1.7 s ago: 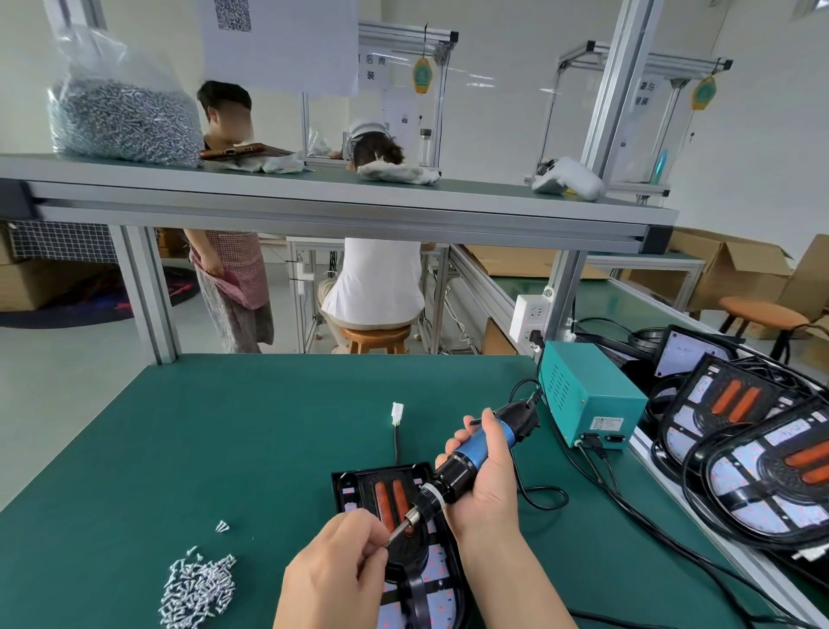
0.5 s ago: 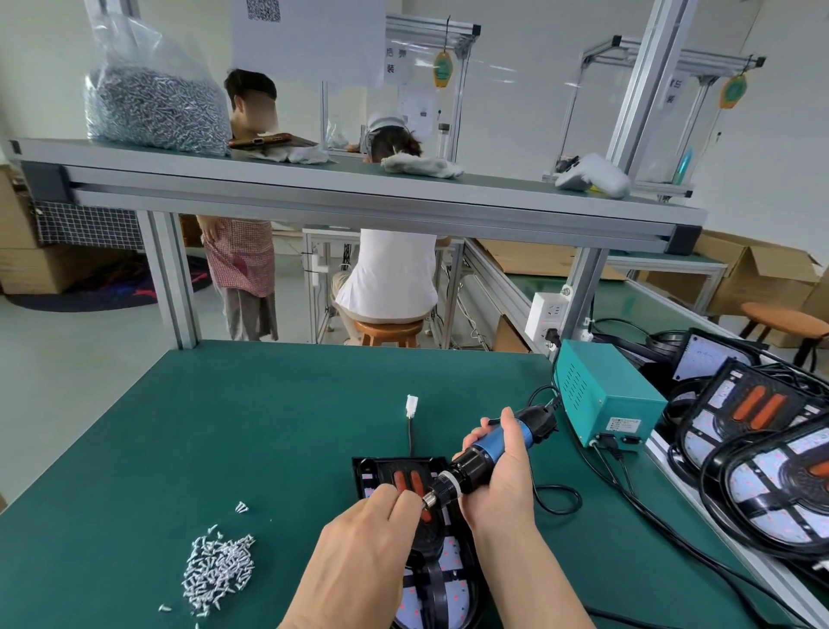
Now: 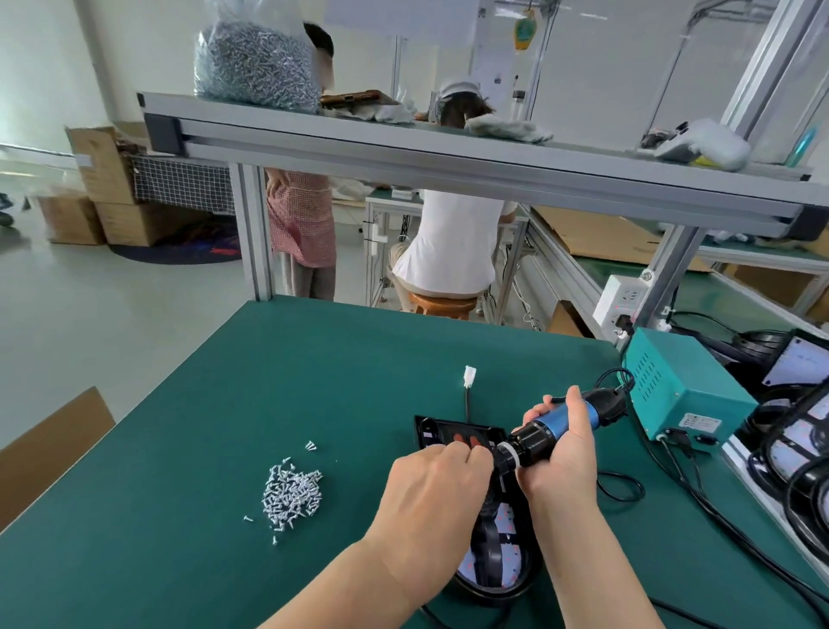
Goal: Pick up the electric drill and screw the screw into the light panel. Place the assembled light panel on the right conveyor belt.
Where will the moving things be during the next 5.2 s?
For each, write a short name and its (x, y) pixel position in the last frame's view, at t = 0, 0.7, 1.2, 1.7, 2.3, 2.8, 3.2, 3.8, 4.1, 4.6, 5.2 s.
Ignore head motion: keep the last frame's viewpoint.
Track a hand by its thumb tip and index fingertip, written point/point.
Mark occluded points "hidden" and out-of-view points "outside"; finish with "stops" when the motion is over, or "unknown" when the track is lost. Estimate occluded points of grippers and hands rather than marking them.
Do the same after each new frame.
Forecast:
blue and black electric screwdriver: (547, 432) (555, 429) (532, 335) (488, 324) (461, 321) (458, 320) (450, 325) (504, 328) (564, 350) (571, 433) (573, 433)
small silver screw: hidden (467, 487) (439, 428) (426, 431) (418, 432) (418, 433) hidden hidden hidden hidden hidden
left hand: (429, 533)/(463, 513) (457, 446)/(404, 408) (446, 454)/(414, 407) (447, 452)/(413, 404) (446, 450)/(413, 404) (444, 452)/(420, 417) (445, 459)/(427, 431) (443, 456)/(414, 408) (441, 454)/(414, 407) (435, 439)/(409, 405) (426, 445)/(423, 422)
right hand: (563, 381)/(547, 397) (577, 375)/(557, 390) (540, 292)/(545, 300) (482, 286)/(499, 283) (448, 297)/(460, 299) (439, 302)/(451, 311) (428, 314)/(439, 318) (481, 297)/(492, 293) (560, 301)/(560, 317) (550, 414)/(574, 420) (517, 409)/(539, 387)

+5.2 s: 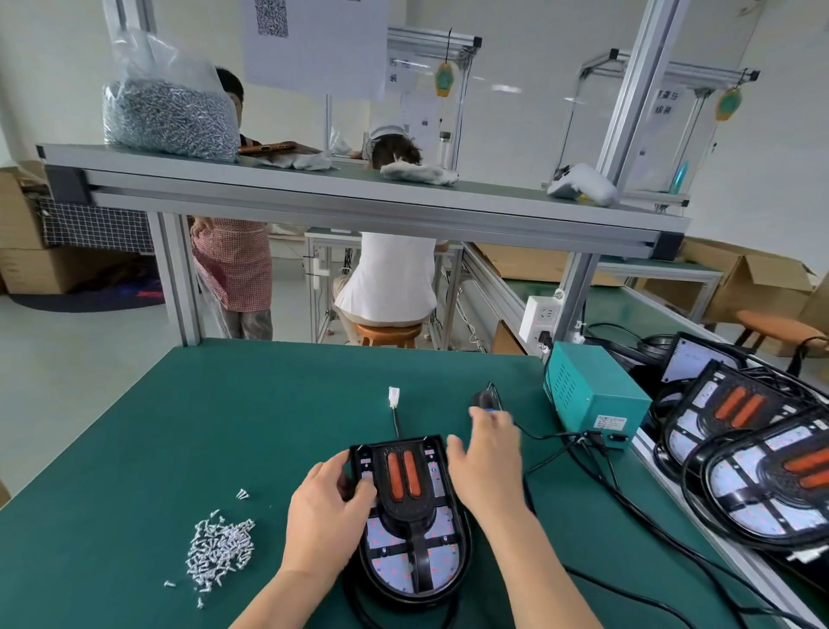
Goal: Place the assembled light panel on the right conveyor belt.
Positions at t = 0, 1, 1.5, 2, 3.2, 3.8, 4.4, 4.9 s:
black light panel with orange strips: (409, 515) (394, 494) (385, 490) (365, 463) (414, 449) (416, 446) (425, 439) (420, 437)
left hand: (364, 476)/(361, 454) (377, 513)/(385, 482) (362, 519)/(373, 481) (364, 495)/(356, 448) (389, 479)/(381, 438) (391, 494)/(368, 439) (347, 524)/(351, 474) outside
right hand: (451, 429)/(471, 406) (397, 469)/(404, 455) (418, 447)/(402, 431) (402, 412)/(399, 422) (413, 452)/(403, 445) (416, 449)/(391, 449) (421, 445)/(400, 440) (418, 443)/(405, 436)

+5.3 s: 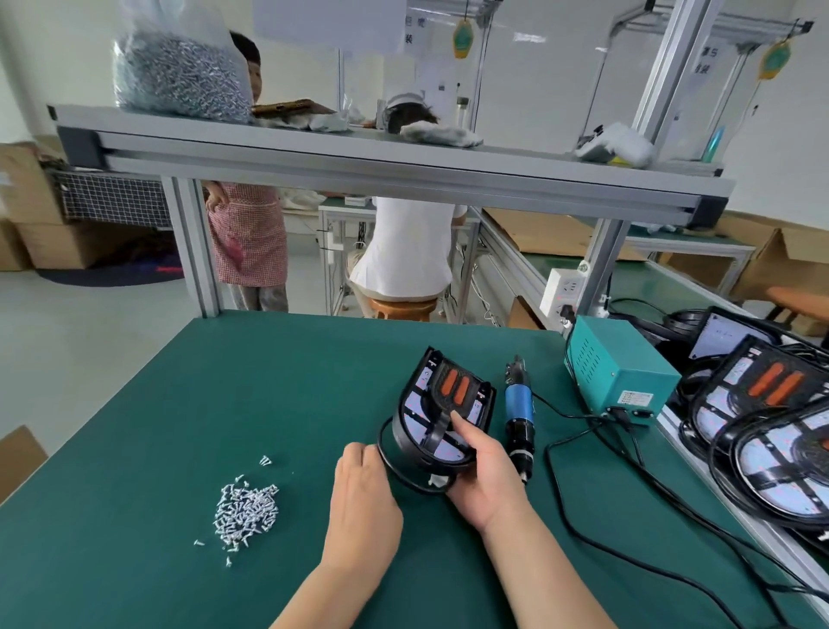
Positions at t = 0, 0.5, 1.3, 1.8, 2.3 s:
black light panel with orange strips: (442, 412) (412, 433) (407, 418) (738, 377) outside
left hand: (371, 487)/(390, 471) (359, 439)/(381, 454) (360, 472)/(378, 442) (379, 468)/(398, 457) (379, 472)/(403, 459)
right hand: (443, 414)/(421, 409) (415, 440)/(403, 420) (405, 429)/(397, 416) (717, 390)/(758, 376) outside

